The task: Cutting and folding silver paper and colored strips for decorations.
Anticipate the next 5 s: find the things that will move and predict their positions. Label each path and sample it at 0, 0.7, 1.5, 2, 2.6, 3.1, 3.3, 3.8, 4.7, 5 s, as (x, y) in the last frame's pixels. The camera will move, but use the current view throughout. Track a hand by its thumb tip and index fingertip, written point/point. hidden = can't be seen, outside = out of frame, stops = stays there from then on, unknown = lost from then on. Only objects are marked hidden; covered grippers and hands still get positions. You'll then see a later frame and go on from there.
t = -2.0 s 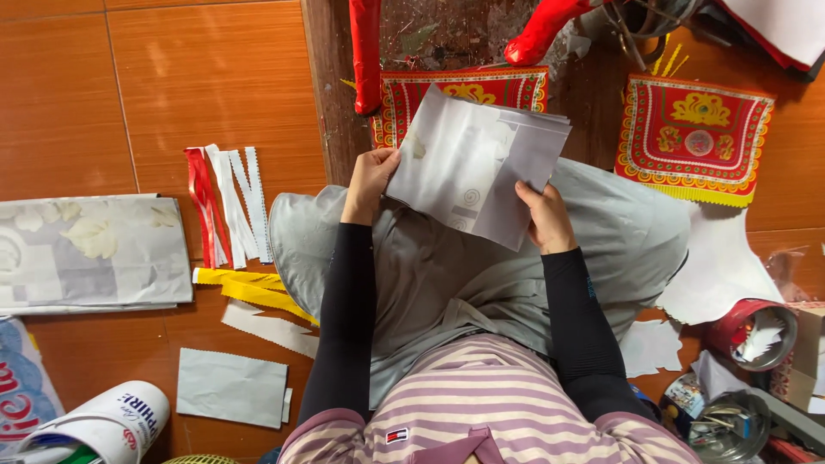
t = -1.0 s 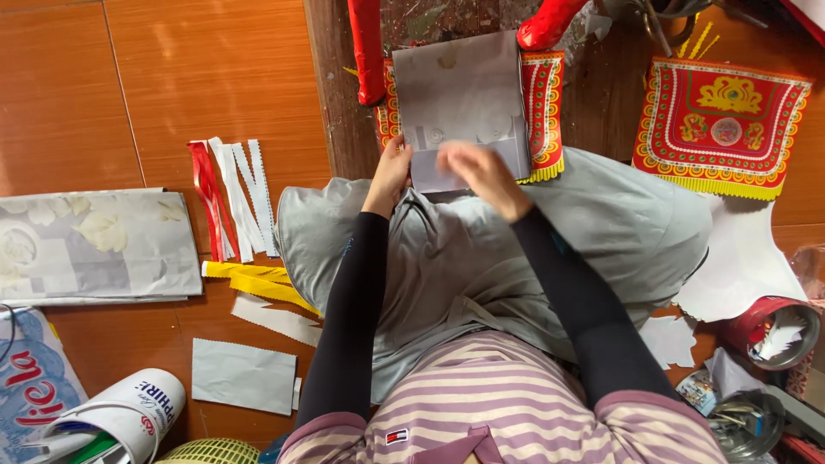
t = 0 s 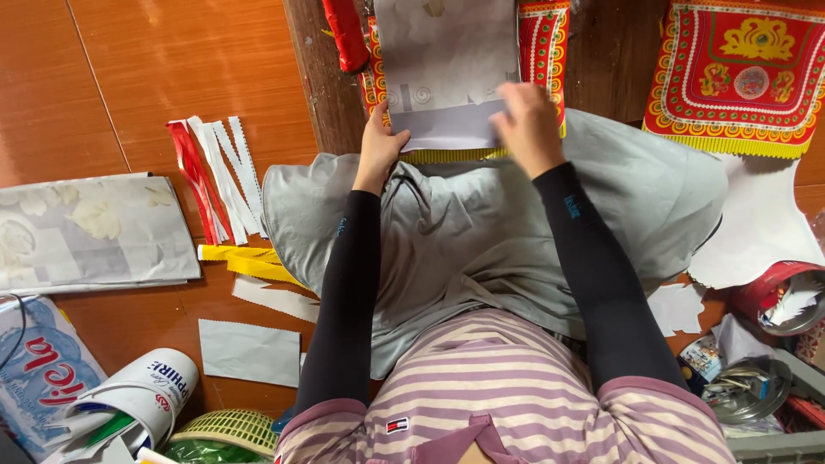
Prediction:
silver-grey paper sheet: (447, 72) (450, 67) (448, 80) (447, 82) (446, 80) (453, 79) (453, 100) (346, 265) (347, 253) (342, 243)
red and gold decorative paper panel: (745, 77) (745, 77) (745, 77) (745, 77) (745, 77) (745, 77) (745, 77) (745, 77) (794, 55) (815, 10)
left hand: (409, 132)/(391, 96) (404, 138)/(409, 126) (400, 126)/(386, 136) (400, 123)/(388, 129) (398, 121)/(387, 126) (401, 120)/(390, 117) (390, 120)/(388, 103) (281, 245)/(275, 233) (317, 205)/(317, 198) (315, 195)/(317, 184)
right hand: (495, 116)/(500, 86) (492, 119)/(484, 114) (506, 104)/(514, 95) (506, 106)/(521, 68) (507, 106)/(521, 67) (515, 100)/(533, 60) (509, 115)/(507, 101) (434, 290)/(424, 285) (767, 151)/(791, 126) (710, 213)/(712, 202)

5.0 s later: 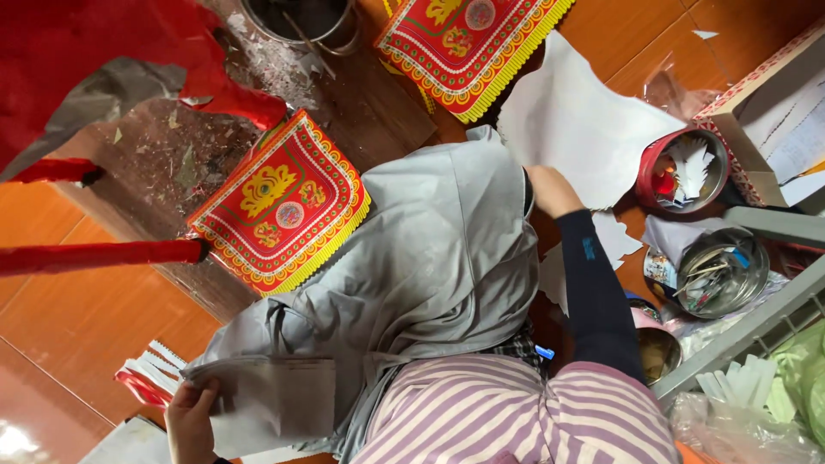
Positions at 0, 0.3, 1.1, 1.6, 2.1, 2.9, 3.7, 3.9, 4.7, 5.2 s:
silver-grey paper sheet: (264, 402) (269, 399) (291, 373) (272, 393) (265, 386) (269, 385) (266, 394) (263, 398) (274, 412) (287, 411)
gold-handled scissors: hidden (516, 92) (523, 129) (528, 157) (356, 362) (330, 387) (336, 372) (337, 364) (309, 392) (299, 402)
white scalloped paper cutout stack: (577, 126) (612, 93) (625, 90) (537, 154) stops
left hand: (214, 382)/(212, 373) (215, 380)/(214, 372) (234, 368)/(235, 368) (215, 385)/(208, 379) (204, 391)/(205, 387) (210, 386)/(210, 383) (216, 392)/(216, 395) (212, 397)/(212, 396) (227, 402)/(221, 394) (241, 394)/(233, 397)
right hand: (518, 177)/(514, 168) (539, 142)/(555, 115) (529, 111)/(540, 95) (532, 169)/(525, 127) (365, 376)/(369, 339) (355, 411)/(343, 353) (357, 378)/(348, 344) (353, 369)/(353, 338) (336, 388)/(323, 356) (330, 394)/(316, 362)

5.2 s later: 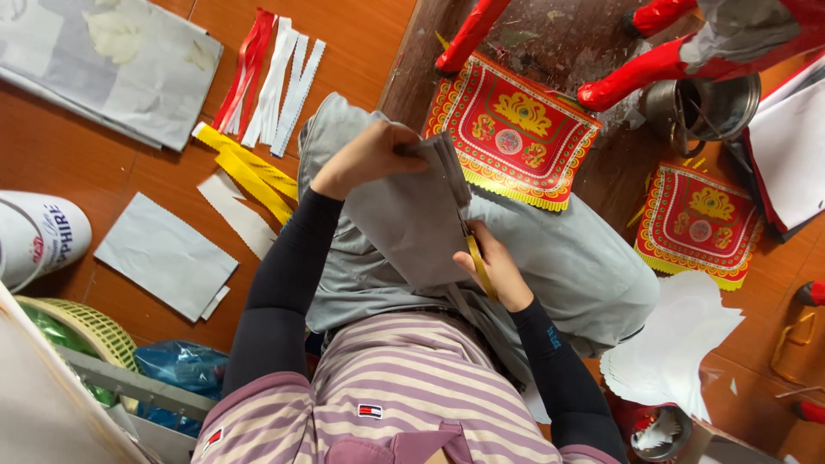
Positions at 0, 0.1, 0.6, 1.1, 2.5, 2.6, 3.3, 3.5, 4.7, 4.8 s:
silver-grey paper sheet: (412, 217) (413, 217) (414, 224) (418, 229) (424, 251) (421, 252) (415, 251) (419, 250) (413, 250) (444, 247)
gold-handled scissors: (469, 236) (469, 236) (468, 238) (470, 235) (494, 230) (516, 228) (620, 172) (633, 190) stops
grey paper offcut strips: hidden hidden hidden hidden (557, 203) (557, 203) (557, 203) (546, 184) (687, 209) (687, 209)
left hand: (422, 166)/(410, 157) (424, 169)/(416, 161) (439, 182)/(423, 181) (444, 191)/(437, 187) (432, 191)/(432, 195) (431, 189)/(430, 193) (429, 180)/(419, 186) (435, 183)/(424, 187) (434, 185)/(425, 191) (454, 173)/(444, 179)
right hand: (453, 255)/(465, 229) (448, 251)/(463, 232) (441, 250)/(456, 229) (436, 246)/(451, 226) (452, 237)/(440, 245) (480, 241)/(454, 246) (590, 189)/(608, 175) (464, 220)/(488, 163) (624, 194)/(625, 186) (569, 205)/(562, 196)

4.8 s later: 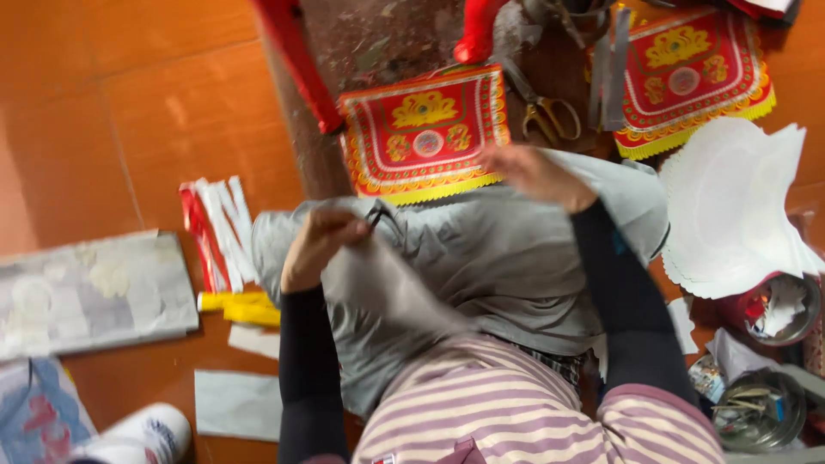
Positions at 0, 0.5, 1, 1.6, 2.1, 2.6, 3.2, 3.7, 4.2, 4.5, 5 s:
silver-grey paper sheet: (400, 290) (385, 256) (382, 219) (415, 130) (419, 163) stops
left hand: (364, 229)/(363, 236) (331, 222)/(333, 223) (364, 174)/(361, 170) (387, 199)/(392, 187) (377, 213)/(391, 199) (374, 180)/(369, 187) (392, 183)/(382, 153) (427, 181)/(409, 147) (434, 191)/(413, 147) (422, 196)/(408, 146) (391, 207)/(386, 154)
right hand: (487, 172)/(479, 166) (427, 224)/(418, 224) (415, 184)/(399, 161) (432, 188)/(428, 179) (466, 187)/(468, 179) (464, 149)/(474, 141) (463, 159)/(456, 142) (462, 157)/(457, 139) (446, 162)/(448, 142) (439, 187)/(426, 156) (456, 180)/(447, 148)

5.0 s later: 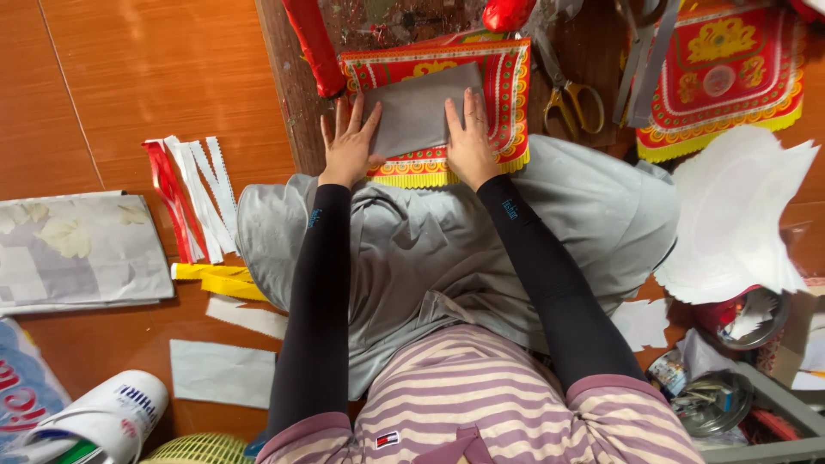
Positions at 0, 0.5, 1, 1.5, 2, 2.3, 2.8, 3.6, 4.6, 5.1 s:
silver-grey paper sheet: (415, 111) (403, 131) (410, 89) (433, 102) (440, 103) (440, 104) (443, 103) (445, 105) (437, 96) (455, 106)
left hand: (382, 164)/(378, 102) (381, 175)/(381, 115) (385, 131)/(386, 101) (397, 138)/(398, 134) (395, 133)/(383, 127) (396, 130)/(386, 135) (422, 132)/(422, 124) (420, 139)/(420, 119) (403, 140)/(412, 119) (410, 125)/(413, 102)
right hand: (454, 136)/(448, 99) (433, 98)/(421, 79) (433, 109)/(429, 104) (482, 118)/(480, 113) (490, 101)/(501, 87) (492, 100)/(502, 80) (491, 101)/(502, 80) (436, 157)/(431, 125) (490, 106)/(486, 95) (487, 91)/(496, 72)

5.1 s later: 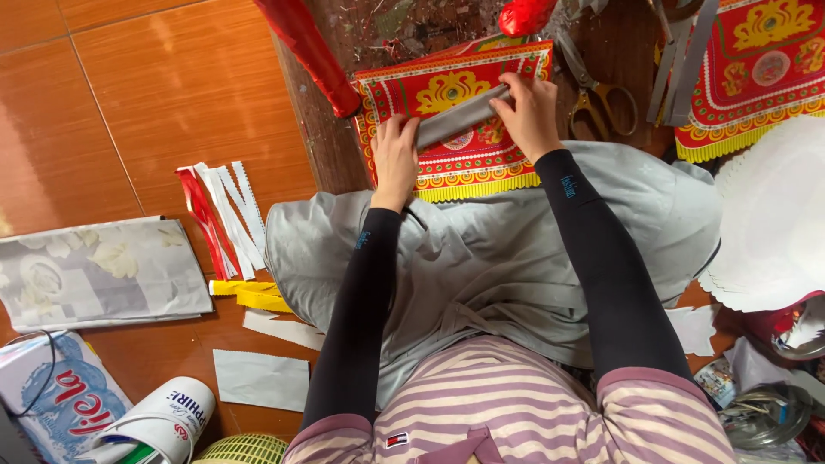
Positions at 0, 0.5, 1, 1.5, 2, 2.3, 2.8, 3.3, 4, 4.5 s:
silver-grey paper sheet: (458, 117) (469, 103) (437, 219) (415, 286) (430, 289) (457, 272) (459, 250) (436, 233) (381, 191) (310, 166)
left hand: (413, 139)/(414, 117) (445, 134)/(435, 122) (417, 237)/(410, 230) (398, 292)/(391, 290) (412, 299)/(408, 293) (426, 291)/(423, 281) (437, 277)/(420, 279) (414, 264)/(410, 267) (388, 215)/(403, 219) (304, 155)/(323, 150)
right hand: (491, 100)/(500, 80) (502, 103)/(522, 47) (423, 240)/(425, 222) (416, 306)/(418, 297) (411, 311)/(413, 295) (458, 236)/(466, 246) (469, 212)/(478, 217) (428, 236)/(431, 246) (407, 220)/(400, 222) (402, 220)/(417, 238)

